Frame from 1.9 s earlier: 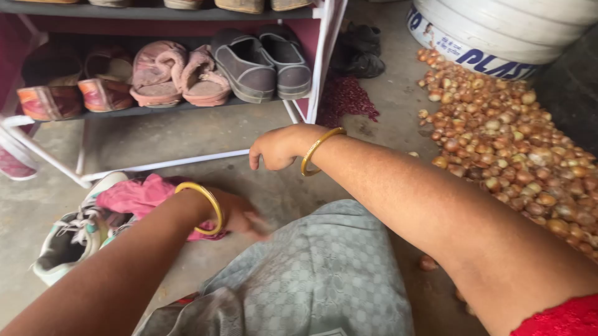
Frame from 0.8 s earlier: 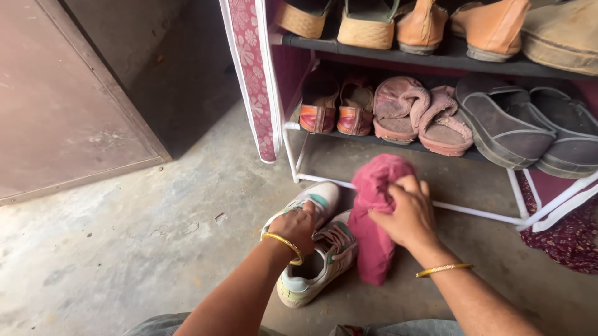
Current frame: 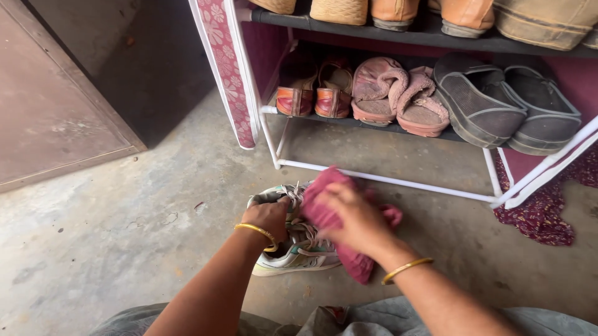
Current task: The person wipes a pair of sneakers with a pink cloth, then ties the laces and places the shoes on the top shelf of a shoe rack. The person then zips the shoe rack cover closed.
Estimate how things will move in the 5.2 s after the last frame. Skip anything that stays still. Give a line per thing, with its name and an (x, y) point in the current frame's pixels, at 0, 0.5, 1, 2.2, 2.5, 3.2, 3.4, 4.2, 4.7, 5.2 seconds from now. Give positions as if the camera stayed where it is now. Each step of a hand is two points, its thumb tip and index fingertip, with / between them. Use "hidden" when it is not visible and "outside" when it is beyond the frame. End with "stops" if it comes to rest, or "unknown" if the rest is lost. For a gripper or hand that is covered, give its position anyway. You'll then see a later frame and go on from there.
pink cloth: (335, 215) (355, 221) (365, 227) (342, 207) (345, 205) (338, 204) (341, 200) (336, 202) (349, 205) (345, 215)
white and teal sneaker: (285, 201) (296, 202) (303, 199) (287, 204) (298, 200) (299, 210) (300, 211) (279, 192) (304, 190) (300, 195)
left hand: (287, 239)/(287, 209) (284, 236)/(289, 203) (297, 242)/(291, 194) (297, 246)/(296, 207) (291, 204)/(295, 204) (298, 204)/(299, 204) (300, 194)/(302, 204) (320, 217)/(313, 210) (332, 228)/(330, 208) (318, 237)/(323, 223)
right hand: (322, 236)/(321, 201) (349, 205)/(350, 177) (361, 220)/(349, 196) (332, 237)/(328, 211) (337, 222)/(356, 171) (346, 233)/(347, 207) (352, 224)/(348, 210) (346, 212)/(350, 189) (352, 189)/(363, 175) (353, 209)/(356, 189)

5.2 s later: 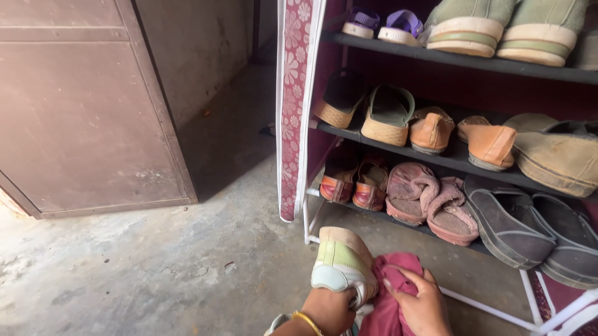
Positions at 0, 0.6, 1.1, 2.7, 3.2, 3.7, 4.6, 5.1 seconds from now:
pink cloth: (390, 292) (391, 305) (390, 307) (378, 270) hidden hidden (357, 285) (358, 288)
white and teal sneaker: (344, 266) (346, 262) (343, 247) (349, 250) (348, 252) (345, 256) (345, 252) (345, 249)
left hand: (351, 312)/(356, 298) (351, 305)/(355, 296) (349, 289)/(350, 278) (335, 238)/(352, 245) (325, 241)/(340, 246) (328, 246)/(349, 253) (325, 236)/(345, 248) (322, 232)/(341, 246)
right hand: (387, 289)/(391, 270) (391, 289)/(392, 270) (401, 291)/(398, 268) (382, 290)/(380, 273) unknown

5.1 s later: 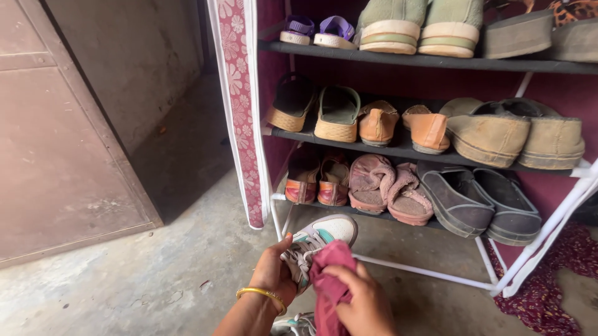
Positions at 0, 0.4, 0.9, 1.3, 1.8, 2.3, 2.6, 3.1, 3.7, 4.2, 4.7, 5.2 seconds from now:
pink cloth: (331, 283) (343, 282) (348, 285) (351, 293) (343, 268) (324, 267) (319, 266) (330, 283) (316, 268) (309, 251) (316, 253) (351, 266)
white and teal sneaker: (313, 247) (320, 249) (319, 257) (317, 268) (305, 280) (300, 284) (302, 284) (302, 281) (294, 281) (297, 258) (292, 273) (317, 274)
left hand: (289, 235)/(310, 245) (297, 235)/(320, 246) (296, 241)/(318, 250) (296, 251)/(320, 261) (295, 254)/(314, 263) (297, 253)/(317, 258) (299, 249)/(320, 256) (299, 246)/(322, 260) (290, 241)/(314, 248) (278, 236)/(295, 234) (285, 239)/(308, 244) (317, 240)/(337, 254)
right hand: (341, 298)/(331, 269) (340, 288)/(341, 262) (348, 291)/(341, 264) (351, 296)/(348, 272) (354, 272)/(339, 246) (331, 273)/(308, 254) (330, 273)/(307, 254) (328, 275)/(305, 249) (319, 275)/(299, 247) (324, 270)/(296, 249) (324, 276)/(307, 249) (362, 287)/(346, 257)

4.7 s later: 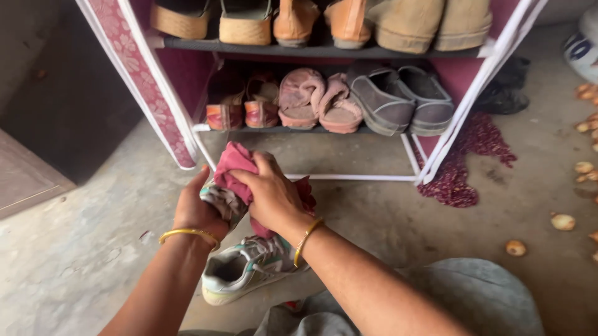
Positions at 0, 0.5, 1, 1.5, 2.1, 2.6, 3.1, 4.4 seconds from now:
pink cloth: (241, 177) (279, 184) (263, 192) (263, 194) (283, 187) (297, 182) (297, 180) (304, 188)
white and teal sneaker: (222, 201) (248, 198) (249, 191) (257, 183) (226, 185) (237, 172) (242, 166) (263, 190)
left hand: (208, 168)/(238, 170) (241, 164)/(269, 176) (221, 166)/(257, 179) (214, 168)/(251, 176) (243, 174)/(256, 171) (275, 192)/(266, 184) (264, 186)/(269, 171) (250, 162)/(268, 173)
right hand: (254, 198)/(231, 174) (292, 202)/(272, 176) (270, 220)/(266, 187) (269, 222)/(259, 184) (286, 200)/(277, 170) (298, 187)/(293, 156) (291, 180)/(292, 151) (309, 191)/(292, 168)

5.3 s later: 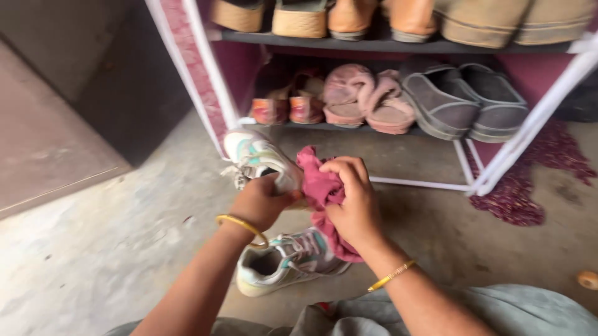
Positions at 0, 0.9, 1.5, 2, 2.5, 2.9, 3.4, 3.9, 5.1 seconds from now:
pink cloth: (322, 194) (333, 219) (333, 223) (336, 231) (339, 238) (341, 202) (344, 199) (355, 212) (345, 238)
white and teal sneaker: (262, 163) (238, 211) (236, 219) (225, 230) stops
white and teal sneaker: (288, 261) (288, 261) (288, 261) (295, 253) (299, 251) (303, 229) (308, 228) (306, 231) (302, 221)
left hand: (294, 200)/(284, 191) (232, 214)/(248, 222) (260, 226)/(259, 222) (286, 242)/(281, 240) (294, 229)/(294, 233) (295, 222)/(288, 225) (289, 194)/(307, 208) (309, 212)/(315, 221) (332, 265)/(326, 258)
right hand: (335, 202)/(328, 166) (341, 202)/(332, 180) (341, 205)/(329, 182) (344, 217)/(324, 198) (347, 224)/(329, 208) (345, 204)/(337, 178) (343, 206)/(340, 168) (344, 211)/(347, 172) (326, 219)/(318, 194)

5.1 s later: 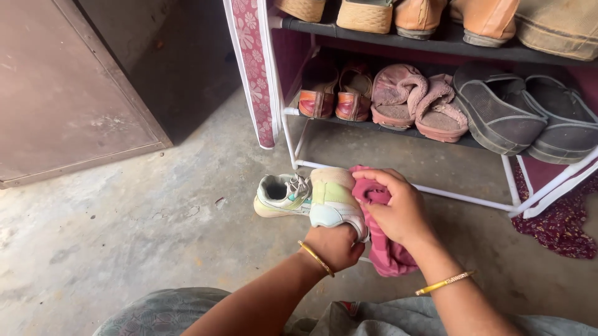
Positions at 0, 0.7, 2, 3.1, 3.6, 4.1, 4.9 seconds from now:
pink cloth: (381, 224) (390, 232) (387, 234) (388, 233) (378, 194) (392, 214) (404, 212)
left hand: (361, 250)/(355, 243) (356, 246)/(357, 236) (359, 244)/(360, 235) (360, 243)/(359, 235) (365, 245)/(368, 231) (362, 241)/(367, 229) (354, 216)/(346, 217)
right hand: (363, 203)/(358, 178) (361, 220)/(355, 186) (353, 216)/(357, 189) (355, 214)/(357, 188) (365, 195)/(376, 162) (391, 205)/(387, 186) (405, 202)/(411, 175)

